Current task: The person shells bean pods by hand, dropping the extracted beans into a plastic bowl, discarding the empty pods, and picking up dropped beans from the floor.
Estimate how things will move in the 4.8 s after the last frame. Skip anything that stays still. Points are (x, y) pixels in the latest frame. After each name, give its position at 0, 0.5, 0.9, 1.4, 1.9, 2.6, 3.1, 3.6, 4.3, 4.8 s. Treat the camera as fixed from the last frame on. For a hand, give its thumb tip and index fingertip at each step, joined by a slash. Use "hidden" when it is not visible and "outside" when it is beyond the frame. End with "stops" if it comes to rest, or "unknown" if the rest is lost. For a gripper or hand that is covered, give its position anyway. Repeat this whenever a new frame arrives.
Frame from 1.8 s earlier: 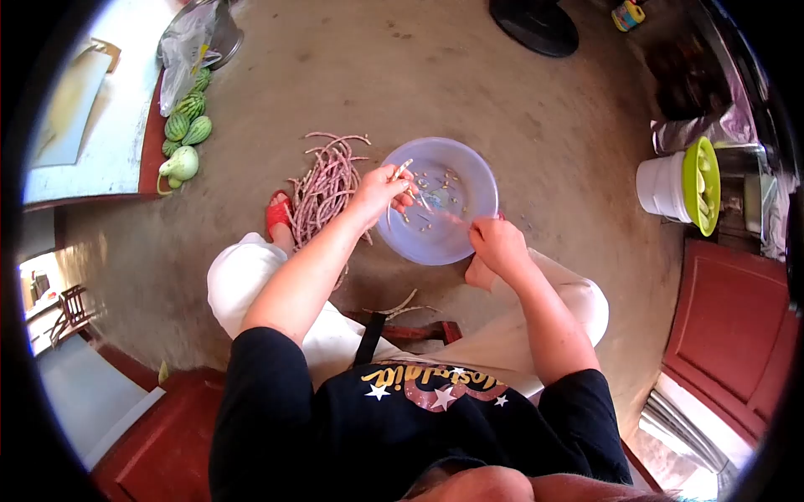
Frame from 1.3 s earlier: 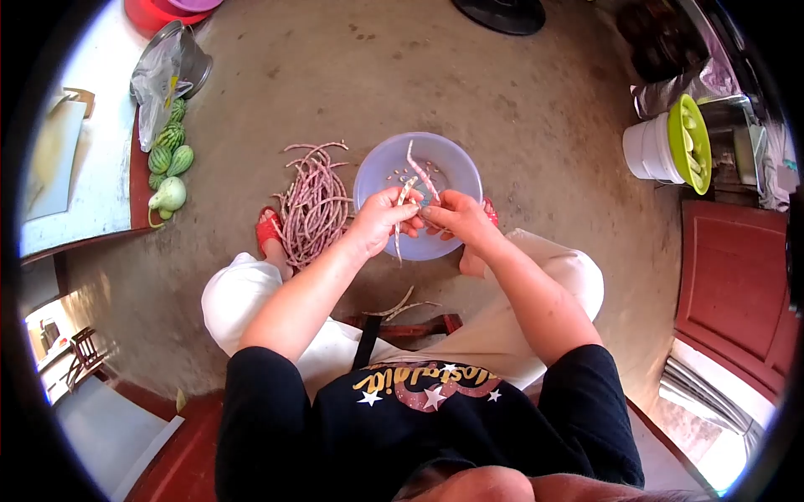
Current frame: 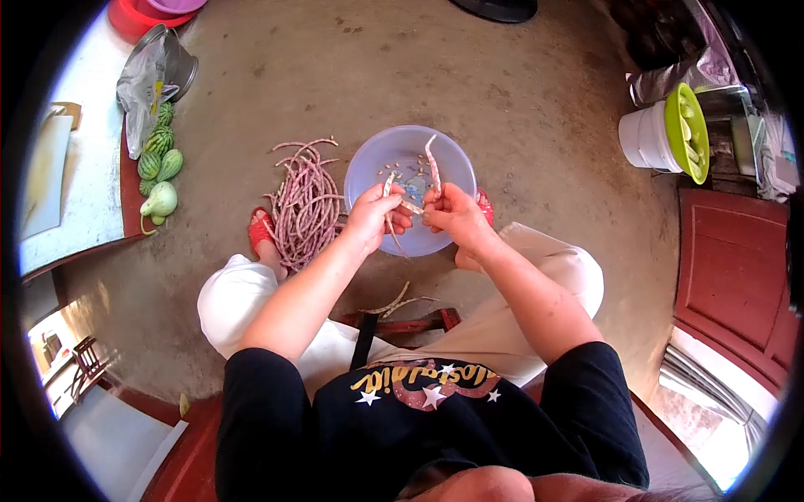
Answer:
long pink bean pod: (421, 210) (429, 203) (426, 204) (398, 208) (385, 309) (366, 301) stops
small pale bean: hidden hidden hidden hidden hidden hidden (481, 63) (481, 63) (434, 60) hidden
left hand: (398, 197)/(401, 193) (426, 212)/(424, 212) (423, 205)/(420, 213) (367, 204)/(371, 208) (376, 289)/(379, 286) (330, 131)/(330, 124) (332, 132)/(334, 127) (333, 125)/(332, 119) (333, 122)/(331, 119) (348, 161)/(348, 156)
right hand: (427, 212)/(430, 203) (433, 206)/(436, 200) (428, 208)/(428, 199) (425, 227)/(419, 222) (397, 317)/(391, 309) (513, 127)/(513, 129) (509, 113)/(512, 114) (426, 28)/(430, 31) (407, 41)/(407, 45) (376, 307)/(376, 303)

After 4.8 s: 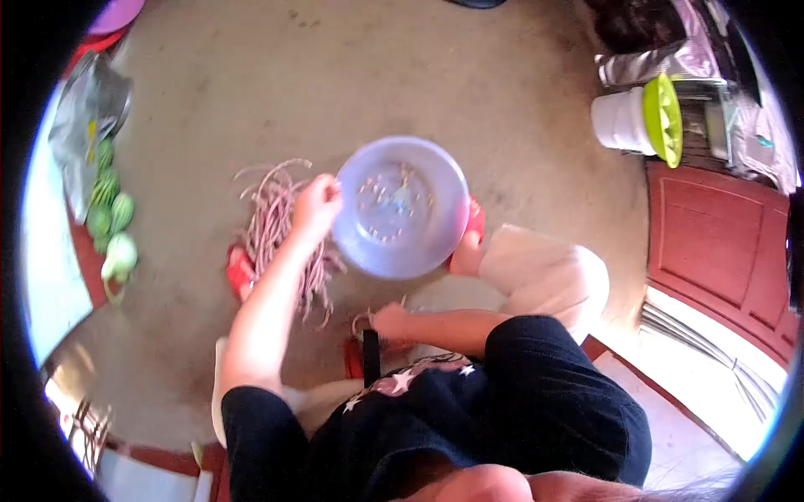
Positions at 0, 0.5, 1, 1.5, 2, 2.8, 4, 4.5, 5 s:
long pink bean pod: hidden hidden (313, 275) (307, 250) (365, 375) (376, 326) (372, 376) (419, 279) (456, 255)
left hand: (336, 196)/(335, 191) (364, 291)/(364, 290) (328, 269)/(329, 260) (305, 241)/(302, 233) (335, 341)/(333, 330) (358, 303)/(355, 299) (361, 324)/(373, 315) (409, 242)/(410, 229) (454, 217)/(457, 205)
right hand: (387, 338)/(386, 334) (398, 289)/(397, 285) (378, 274)/(379, 272) (354, 259)/(353, 257) (344, 352)/(338, 339) (367, 297)/(362, 288) (379, 329)/(382, 331) (431, 245)/(429, 238) (469, 220)/(475, 212)

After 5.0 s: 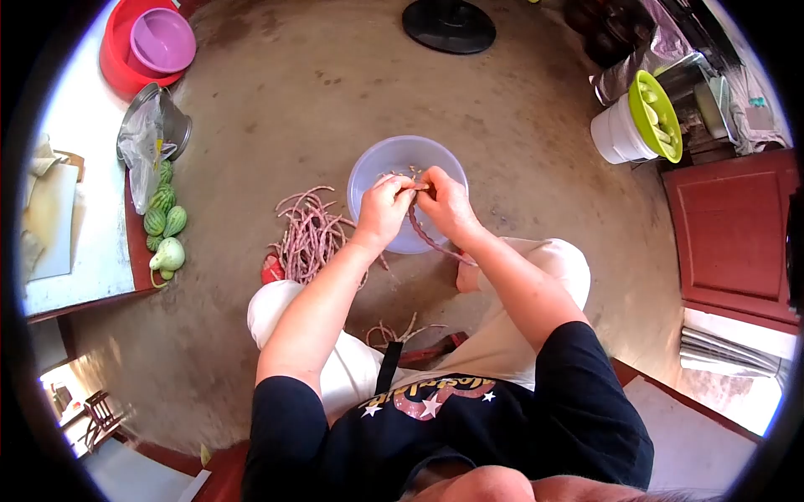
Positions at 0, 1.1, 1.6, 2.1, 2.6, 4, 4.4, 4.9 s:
long pink bean pod: (416, 223) (398, 221) (399, 230) (415, 223) (416, 226) (406, 212) (406, 209) (409, 205)
left hand: (411, 192)/(413, 184) (414, 183)/(420, 188) (420, 193)/(424, 193) (424, 180)/(425, 181) (425, 177)/(427, 181) (424, 190)/(426, 191) (415, 182)/(417, 188) (410, 208)/(410, 208)
right hand: (421, 192)/(426, 187) (429, 184)/(430, 180) (428, 193)/(427, 195) (427, 189)/(429, 191) (432, 186)/(430, 188) (445, 177)/(446, 177) (432, 198)/(429, 201) (433, 196)/(429, 212)

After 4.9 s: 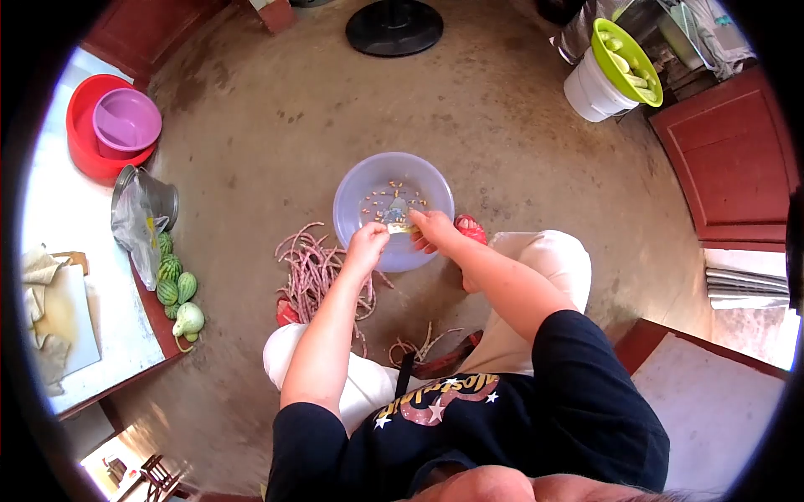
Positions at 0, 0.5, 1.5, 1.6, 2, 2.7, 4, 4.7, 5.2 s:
long pink bean pod: (387, 231) (377, 255) (354, 275) (338, 262) (323, 266) (349, 316) (344, 292) (311, 264) (348, 279)
short pod husk piece: hidden hidden hidden hidden hidden (392, 252) (395, 228) (392, 342) (388, 330)
left hand: (388, 234)/(389, 233) (378, 257)/(378, 255) (353, 280)/(351, 275) (338, 270)/(339, 267) (325, 267)/(329, 260) (351, 308)/(350, 304) (337, 261)/(347, 262) (304, 255)/(314, 249) (349, 284)/(347, 279)
right hand: (408, 215)/(409, 232) (408, 261)/(409, 259) (408, 168)/(406, 167) (404, 151)/(405, 150) (405, 238)/(400, 234) (348, 305)/(355, 307) (352, 271)/(356, 271) (387, 320)/(386, 316) (350, 279)/(354, 280)

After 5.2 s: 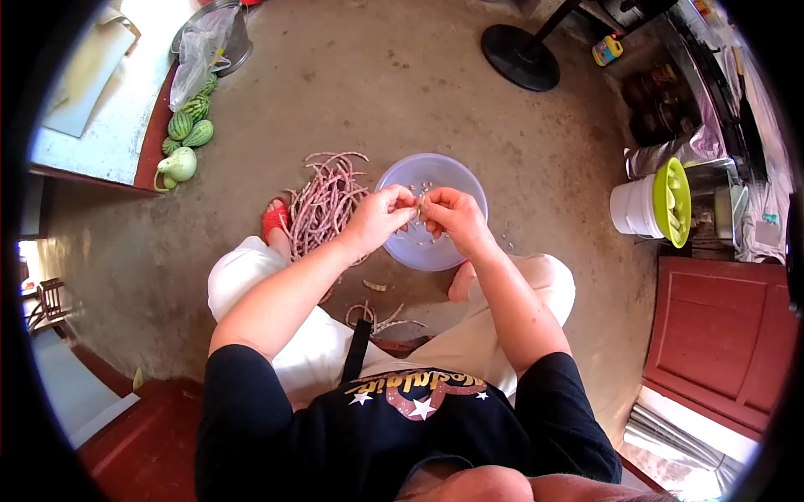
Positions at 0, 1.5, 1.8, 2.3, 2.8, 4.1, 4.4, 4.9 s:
long pink bean pod: (418, 205) (446, 207) (443, 203) (444, 204) (445, 211) (459, 200) stops
left hand: (415, 210)/(415, 206) (439, 213)/(441, 206) (434, 211)/(435, 209) (435, 215)/(436, 212) (434, 209)/(435, 214) (452, 194)/(454, 204) stops
right hand: (425, 205)/(425, 209) (452, 202)/(451, 209) (452, 209)/(451, 208) (449, 206)/(444, 207) (449, 213)/(447, 211) (468, 206)/(471, 203) stops

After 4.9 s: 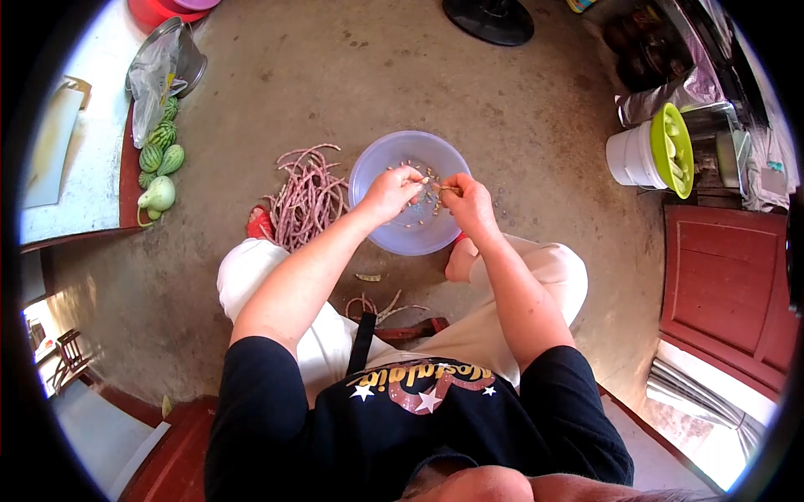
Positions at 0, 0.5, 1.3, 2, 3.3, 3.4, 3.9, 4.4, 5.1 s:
long pink bean pod: (431, 184) (423, 188) (404, 191) (407, 190) (418, 215) (416, 214) (421, 207) stops
left hand: (421, 184)/(422, 184) (418, 196)/(418, 191) (400, 197)/(397, 192) (401, 195)/(400, 190) (420, 206)/(413, 222) (420, 203)/(414, 220) (417, 218)/(414, 215) (415, 206)/(416, 210) (419, 218)/(419, 215)
right hand: (441, 192)/(444, 188) (431, 191)/(428, 195) (408, 190)/(408, 194) (412, 191)/(416, 194) (421, 215)/(425, 221) (421, 215)/(424, 221) (423, 211)/(425, 213) (426, 210)/(428, 208) (431, 202)/(435, 204)

